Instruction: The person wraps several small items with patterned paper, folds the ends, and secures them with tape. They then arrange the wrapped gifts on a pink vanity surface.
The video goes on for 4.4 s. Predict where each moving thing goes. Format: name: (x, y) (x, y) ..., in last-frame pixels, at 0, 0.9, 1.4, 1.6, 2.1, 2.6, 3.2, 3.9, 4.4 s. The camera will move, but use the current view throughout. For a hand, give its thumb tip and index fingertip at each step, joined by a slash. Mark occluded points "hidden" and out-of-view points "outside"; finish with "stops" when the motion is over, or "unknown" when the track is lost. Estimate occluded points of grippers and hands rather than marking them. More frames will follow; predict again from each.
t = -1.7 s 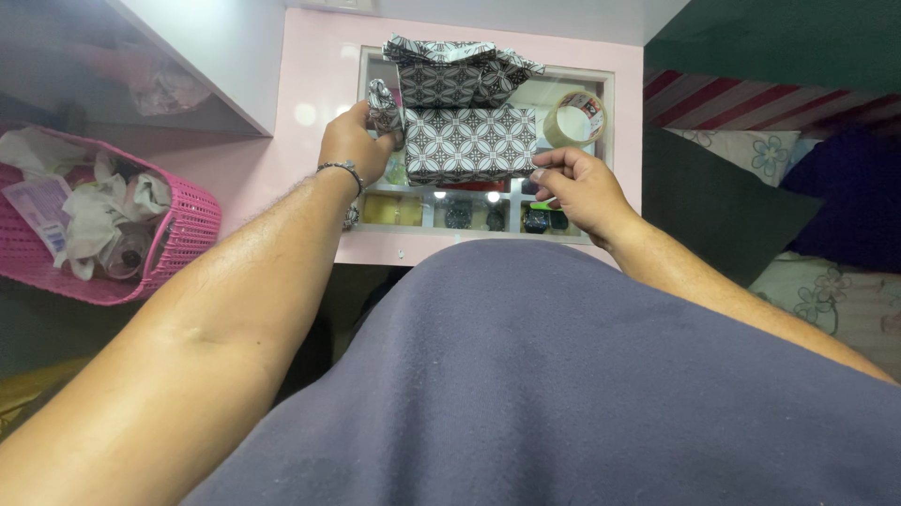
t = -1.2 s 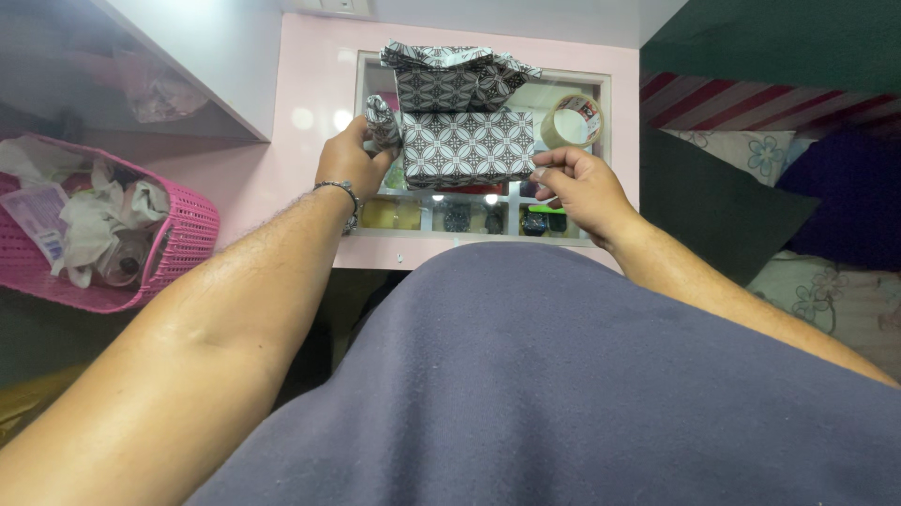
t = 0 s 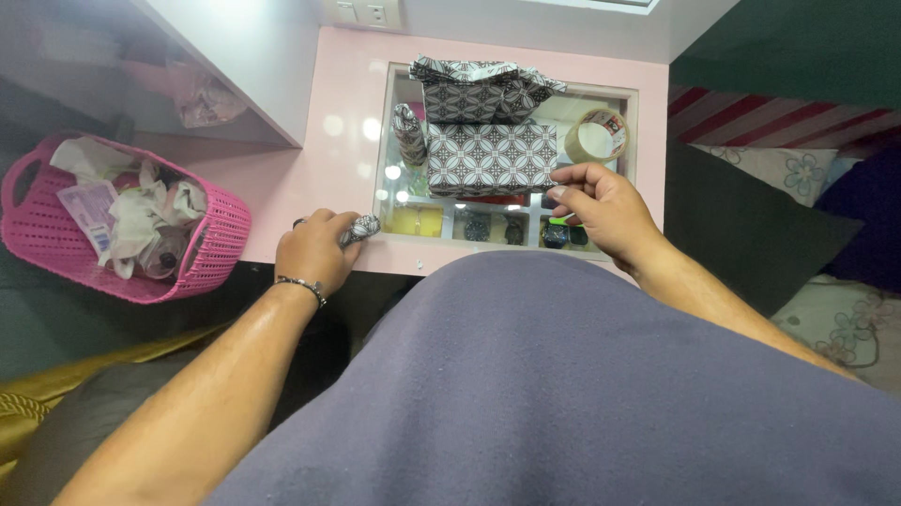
slim wrapped gift with twisted top: (349, 231) (504, 151) (524, 96) (516, 112) (369, 157) (402, 151) (398, 142) stops
left hand: (362, 244)/(359, 218) (498, 121)/(492, 83) (453, 133)/(461, 122) (480, 175)/(478, 158) (395, 180)/(378, 167) (411, 179)/(397, 166) (413, 175)/(399, 158) (413, 180)/(406, 169) (409, 186)/(390, 143)
right hand: (555, 192)/(548, 179) (501, 205)/(504, 210) (530, 99)/(517, 98) (506, 123)/(500, 125) (531, 167)/(519, 160) (564, 181)/(553, 179) (567, 158)/(562, 152) (535, 169)/(535, 164) (630, 174)/(630, 158)

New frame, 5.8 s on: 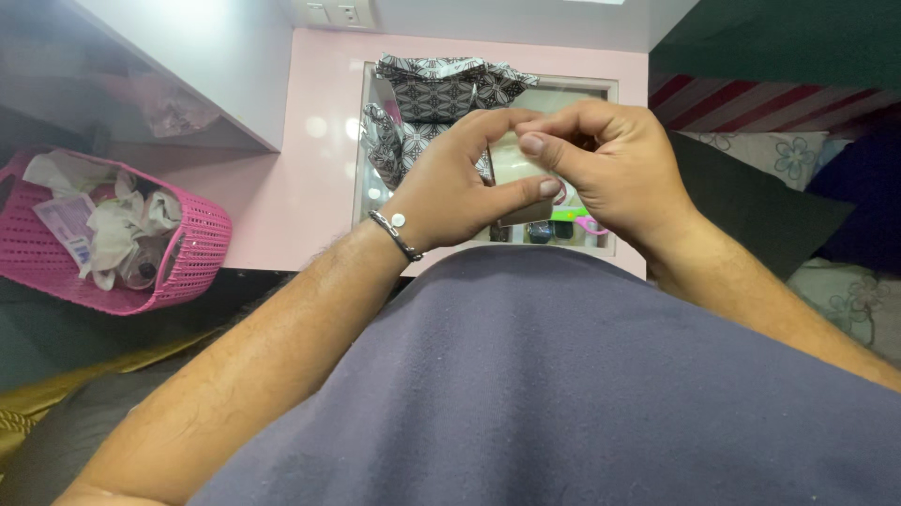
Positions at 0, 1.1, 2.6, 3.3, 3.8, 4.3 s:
roll of clear tape: (521, 176) (509, 195) (478, 167) (442, 188) (494, 142) (471, 157)
pink plastic basket: (107, 229) (107, 229) (107, 229) (107, 229) (101, 239) (102, 194)
left hand: (557, 193)/(546, 120) (517, 146)/(506, 144) (487, 153)/(455, 107) (433, 158)/(428, 127) (136, 291)/(94, 294) (217, 216)/(180, 208)
right hand: (529, 143)/(528, 138) (544, 110)/(568, 64) (536, 74)/(523, 48) (461, 192)/(446, 138) (506, 155)/(500, 102) (473, 183)/(467, 93)

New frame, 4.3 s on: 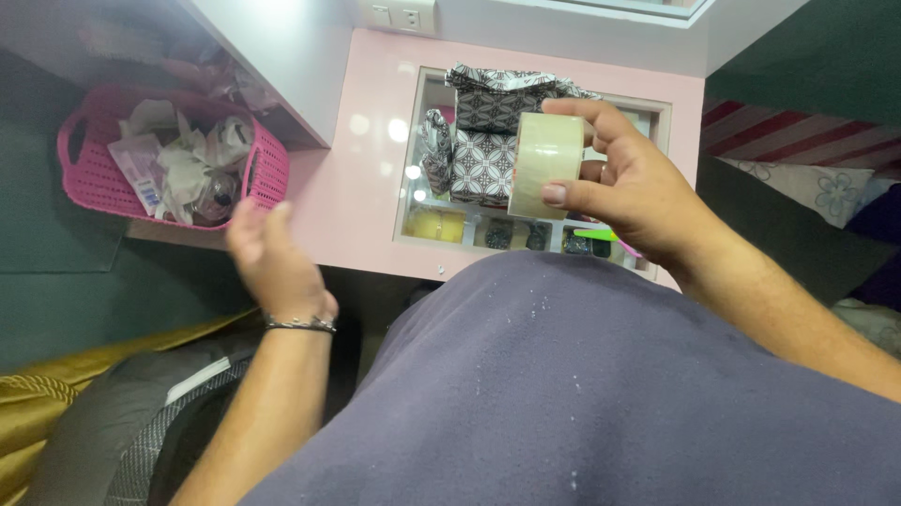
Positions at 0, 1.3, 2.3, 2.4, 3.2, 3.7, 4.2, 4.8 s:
slim wrapped gift with twisted top: (436, 162) (436, 162) (436, 162) (436, 162) (436, 162) (444, 142) (392, 127) (344, 112)
roll of clear tape: (548, 166) (181, 127) (189, 164) stops
green and pink scissors: (608, 236) (631, 229) (528, 183) (502, 182) (363, 201) stops
left hand: (277, 194)/(242, 182) (223, 139)/(168, 97) (532, 182)/(526, 146) (508, 150)/(515, 122) (377, 199)/(341, 164) (459, 162)/(438, 127) (411, 137)/(383, 109) (372, 127)/(357, 120)
right hand: (541, 192)/(543, 101) (613, 246)/(626, 199) (512, 210)/(521, 174) (479, 217)/(489, 170) (607, 236)/(600, 226) (615, 239)/(607, 231) stops

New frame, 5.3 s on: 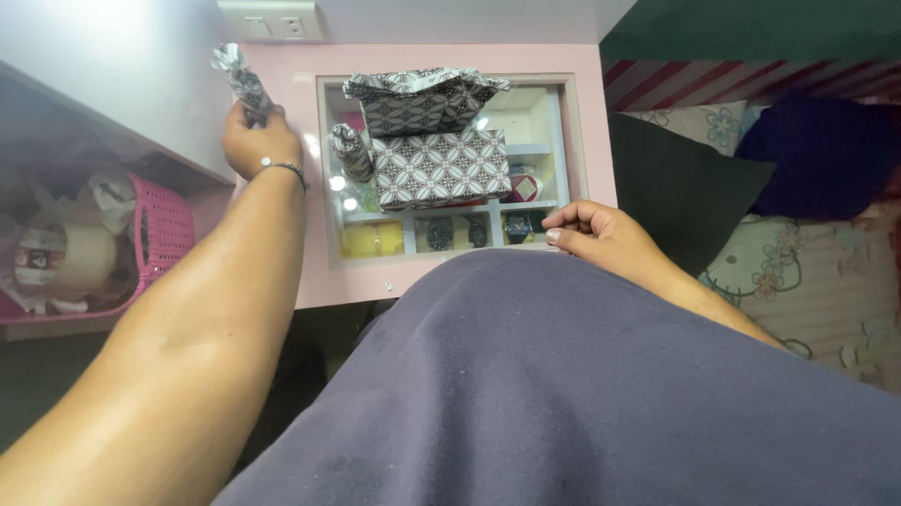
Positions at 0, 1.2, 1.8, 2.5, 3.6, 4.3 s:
slim wrapped gift with twisted top: (352, 152) (352, 152) (352, 152) (352, 152) (263, 160) (258, 149)
slim wrapped gift with twisted top: (248, 87) (284, 34) (264, 100) (236, 161) (233, 148) (233, 148)
left hand: (274, 107)/(256, 99) (278, 51)/(243, 35) (285, 135)/(260, 135) (250, 180)/(206, 191) (283, 206)/(261, 170) (388, 125)/(374, 102)
right hand: (550, 235)/(541, 226) (551, 239)/(545, 232) (559, 241)/(552, 232) (542, 250)/(534, 243) (545, 250)/(538, 244) (548, 258)/(539, 251)

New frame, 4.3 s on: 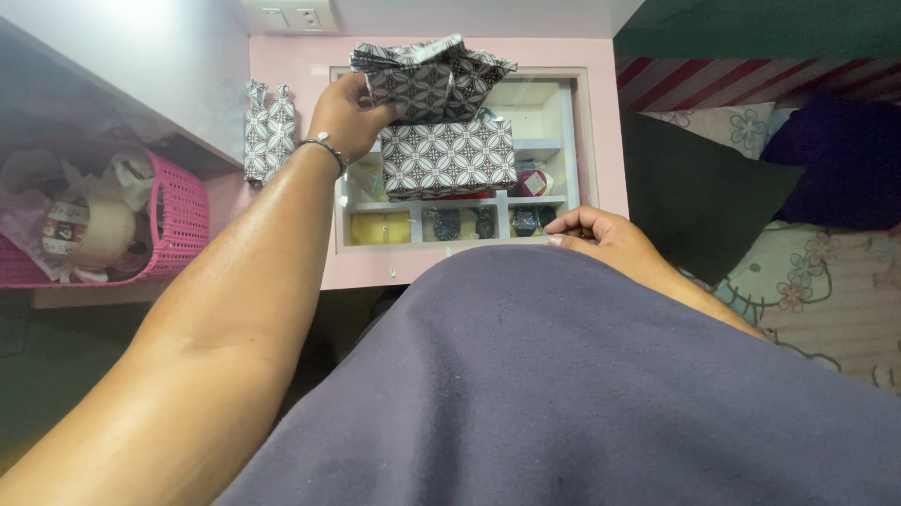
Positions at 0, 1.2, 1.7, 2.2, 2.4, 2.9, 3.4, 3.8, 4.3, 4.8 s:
wide wrapped gift with pleated top: (410, 80) (327, 111) (304, 122) stops
narrow wrapped gift with fan top: (477, 86) (477, 86) (475, 88) (346, 57) (288, 58) (288, 119) (282, 170) (321, 156) (442, 149) (545, 117)
long patterned wrapped box: (448, 157) (448, 157) (448, 157) (440, 157) (437, 170) (469, 113) (394, 98) (409, 93) stops
short patterned wrapped box: hidden hidden hidden hidden hidden (421, 165) (421, 165) (415, 161) (401, 155) (401, 155)
left hand: (401, 107)/(388, 84) (365, 152)/(334, 112) (474, 117)/(458, 63) (368, 67)/(332, 45) (316, 65)/(283, 44) (302, 123)/(282, 115) (301, 169)/(286, 161) (330, 153)/(309, 146) (449, 153)/(416, 132) (407, 235)/(392, 210)
right hand: (558, 240)/(549, 234) (559, 236)/(549, 229) (553, 225)/(548, 216) (449, 217)/(418, 110) (467, 226)/(425, 144) (490, 170)/(480, 75) (424, 129)/(412, 72) (449, 200)/(448, 160) (451, 200)/(454, 150) (549, 129)/(531, 133)

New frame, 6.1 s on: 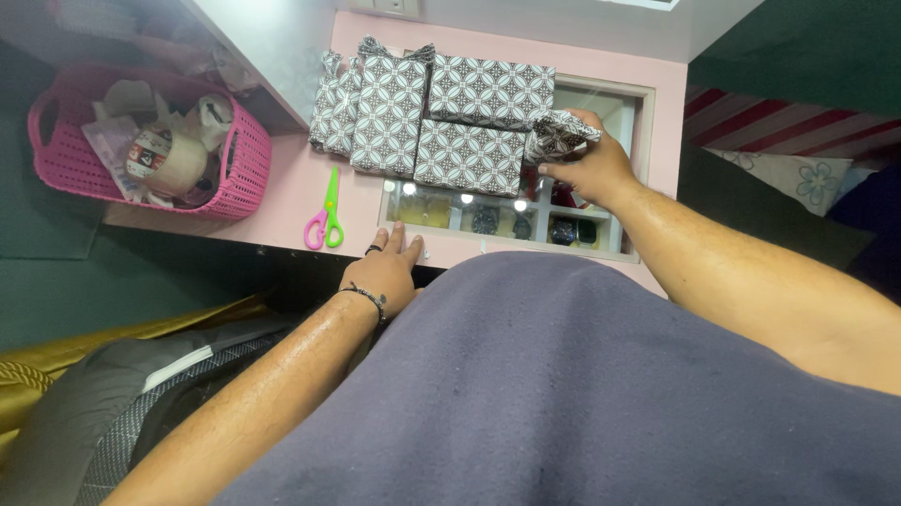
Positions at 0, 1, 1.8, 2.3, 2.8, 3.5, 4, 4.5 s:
green and pink scissors: (328, 212) (329, 187) (499, 186) (604, 111) (554, 115) (513, 109) (460, 69) (463, 72)
left hand: (424, 290)/(419, 235) (362, 222)/(331, 185) (492, 179)/(486, 182) (568, 123)/(569, 128) (524, 152)/(527, 155) (509, 144)/(512, 136) (438, 172)/(440, 162) (426, 177)/(425, 165)
right hand: (542, 171)/(561, 116) (559, 203)/(588, 151) (526, 218)/(521, 192) (560, 153)/(555, 159) (539, 171)/(557, 136) (516, 173)/(523, 155) (503, 92)/(506, 73) (503, 88)/(504, 70)

